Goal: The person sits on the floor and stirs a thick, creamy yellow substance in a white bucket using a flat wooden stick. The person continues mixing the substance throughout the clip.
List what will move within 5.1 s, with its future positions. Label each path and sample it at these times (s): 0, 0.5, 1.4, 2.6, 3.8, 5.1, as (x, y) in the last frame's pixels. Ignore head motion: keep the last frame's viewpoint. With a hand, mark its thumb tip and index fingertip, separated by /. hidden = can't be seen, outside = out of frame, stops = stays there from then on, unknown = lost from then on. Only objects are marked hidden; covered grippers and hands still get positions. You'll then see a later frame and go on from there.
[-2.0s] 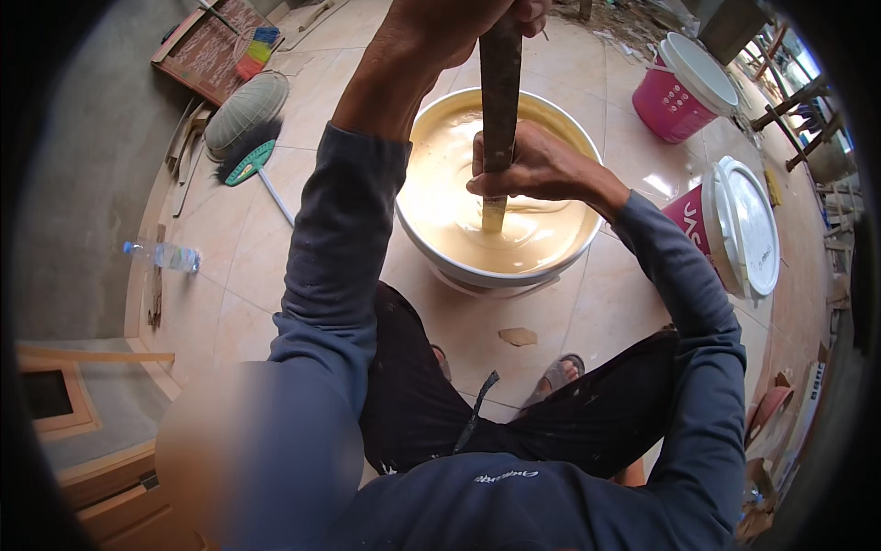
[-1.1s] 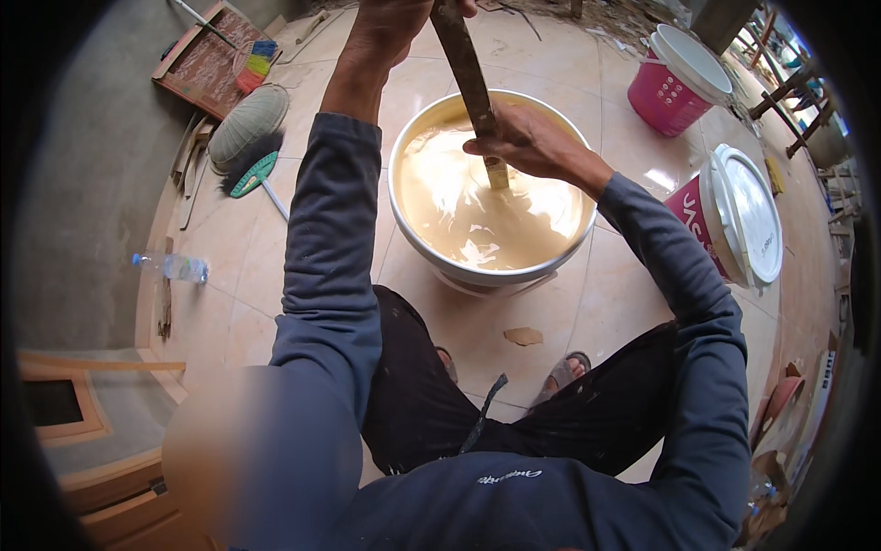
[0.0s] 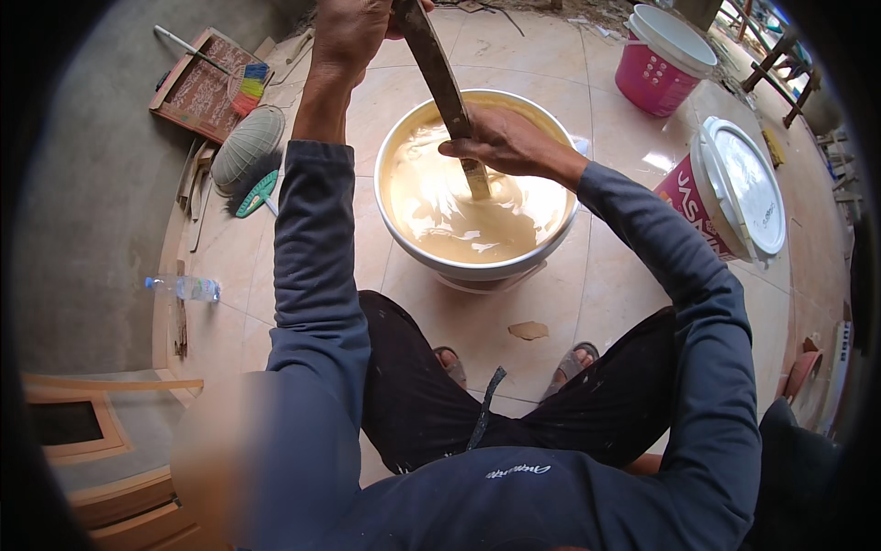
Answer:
flat wooden stirring stick: (457, 120) (418, 92) (413, 116) (385, 120) (407, 117) (415, 87)
right hand: (445, 150)/(456, 137) (403, 124)/(416, 99) (401, 153)/(413, 124) (376, 161)/(381, 113) (404, 153)/(413, 118) (403, 121)/(414, 96)

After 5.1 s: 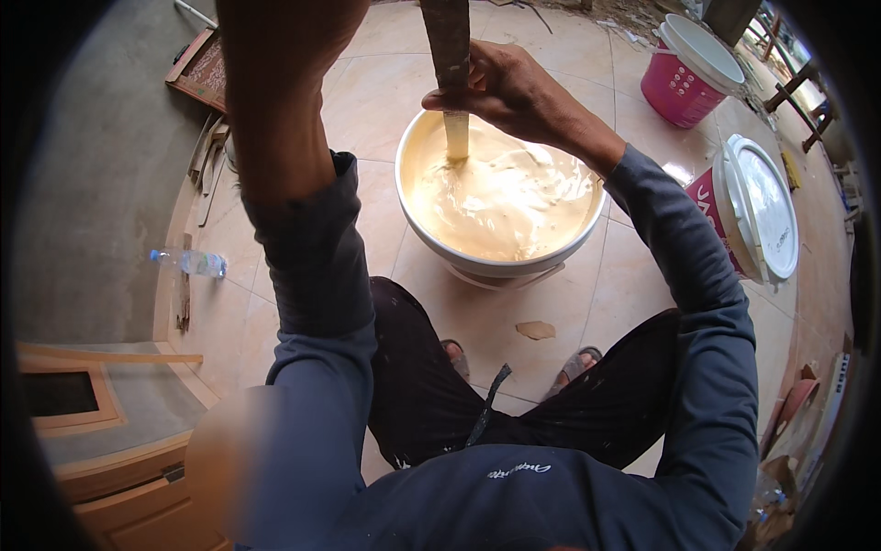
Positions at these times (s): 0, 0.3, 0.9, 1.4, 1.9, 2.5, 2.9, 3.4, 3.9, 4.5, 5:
flat wooden stirring stick: (452, 73) (492, 70) (465, 127) (514, 78) (469, 114) (505, 85) (479, 119) (498, 79) (494, 123) (490, 72) (492, 121)
right hand: (433, 108)/(445, 84) (477, 101)/(491, 85) (461, 164)/(464, 131) (498, 107)/(513, 89) (458, 148)/(465, 122) (489, 115)/(496, 93) (459, 155)/(466, 127) (477, 108)/(488, 89) (472, 151)/(481, 132) (474, 102)/(486, 84) (478, 151)/(480, 130)

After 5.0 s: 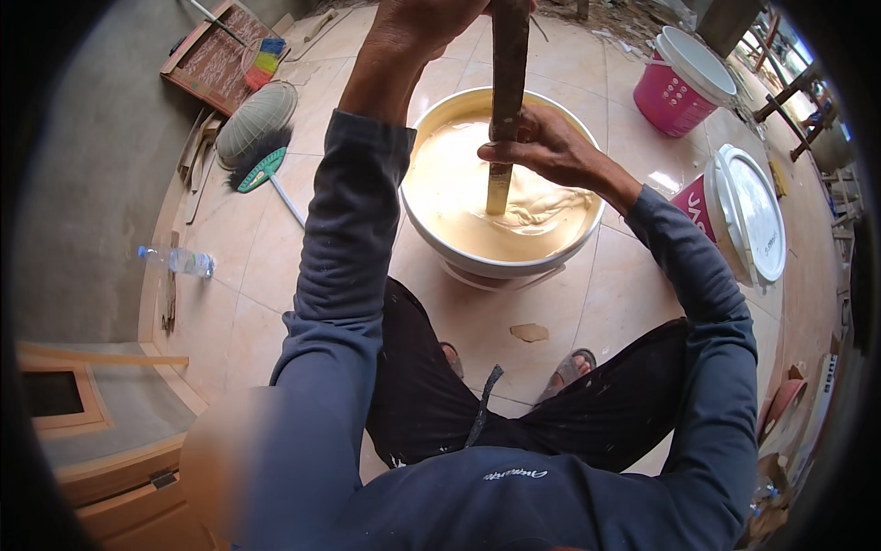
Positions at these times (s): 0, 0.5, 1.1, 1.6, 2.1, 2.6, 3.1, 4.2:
flat wooden stirring stick: (505, 123) (511, 80) (481, 122) (497, 79) (482, 134) (527, 122) (485, 92) (504, 101)
right hand: (485, 153)/(486, 132) (487, 107)/(499, 90) (464, 153)/(465, 134) (481, 108)/(493, 94) (468, 165)/(472, 149) (512, 152)/(524, 144) (467, 121)/(477, 110) (480, 130)/(484, 120)

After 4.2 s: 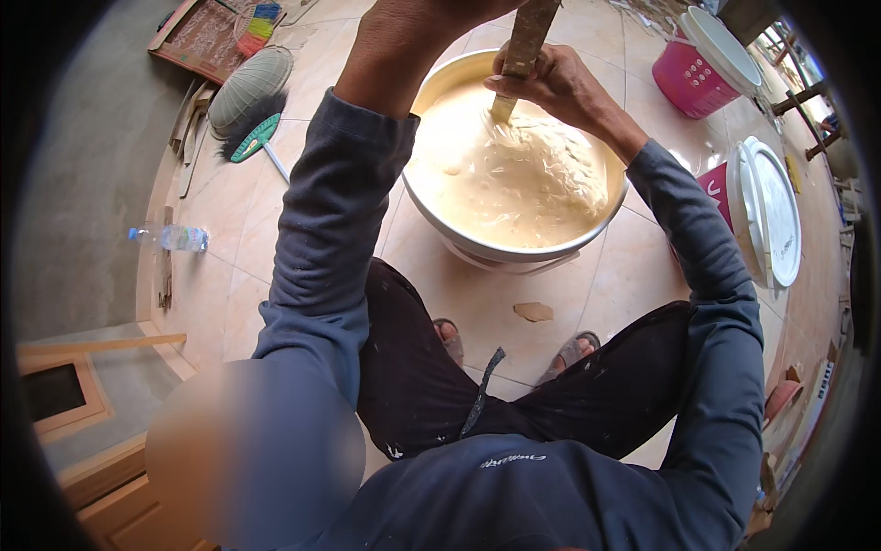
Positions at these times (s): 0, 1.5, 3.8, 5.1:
flat wooden stirring stick: (520, 59) (557, 91) (534, 33) (567, 51)
right hand: (489, 90)/(494, 79) (531, 121)/(535, 108) (485, 62)/(492, 51) (529, 71)/(541, 71)

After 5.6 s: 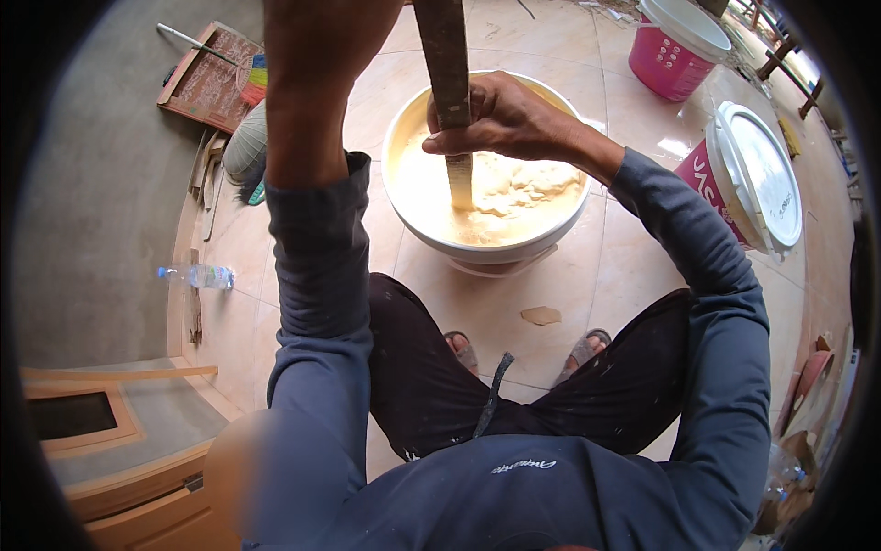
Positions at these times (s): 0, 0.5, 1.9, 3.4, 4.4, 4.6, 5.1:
flat wooden stirring stick: (453, 110) (470, 63) (488, 76) (452, 101) (452, 125) (429, 107) (481, 78)
right hand: (433, 151)/(447, 138) (451, 93)/(463, 87) (482, 106)/(491, 103) (436, 133)/(447, 125) (446, 165)/(448, 149) (430, 147)/(424, 125) (485, 112)/(492, 103)

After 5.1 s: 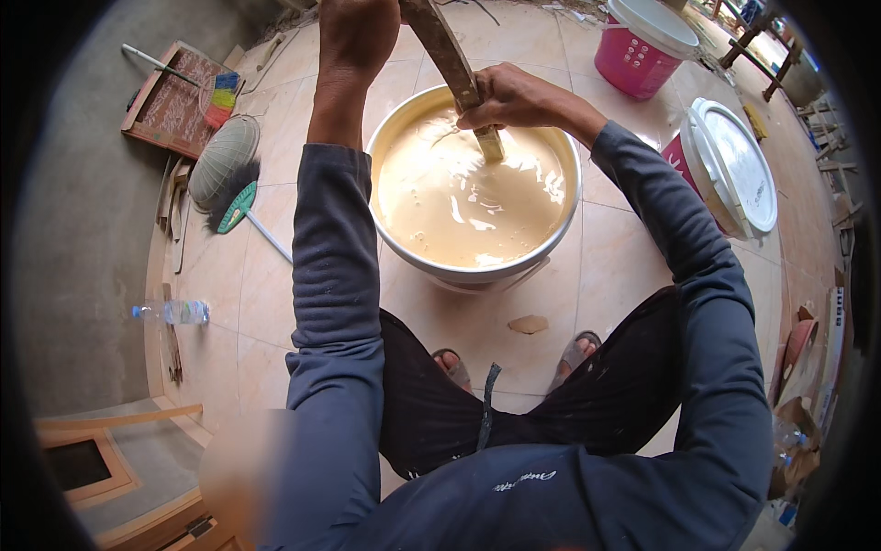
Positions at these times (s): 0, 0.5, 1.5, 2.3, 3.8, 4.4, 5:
flat wooden stirring stick: (465, 91) (424, 126) (430, 132) (444, 140) (463, 73) (559, 103) (547, 78)
right hand: (466, 125)/(471, 116) (418, 169)/(416, 154) (420, 170)/(426, 156) (443, 172)/(456, 164) (435, 103)/(448, 98) (520, 123)/(527, 128) (534, 67)/(539, 69)

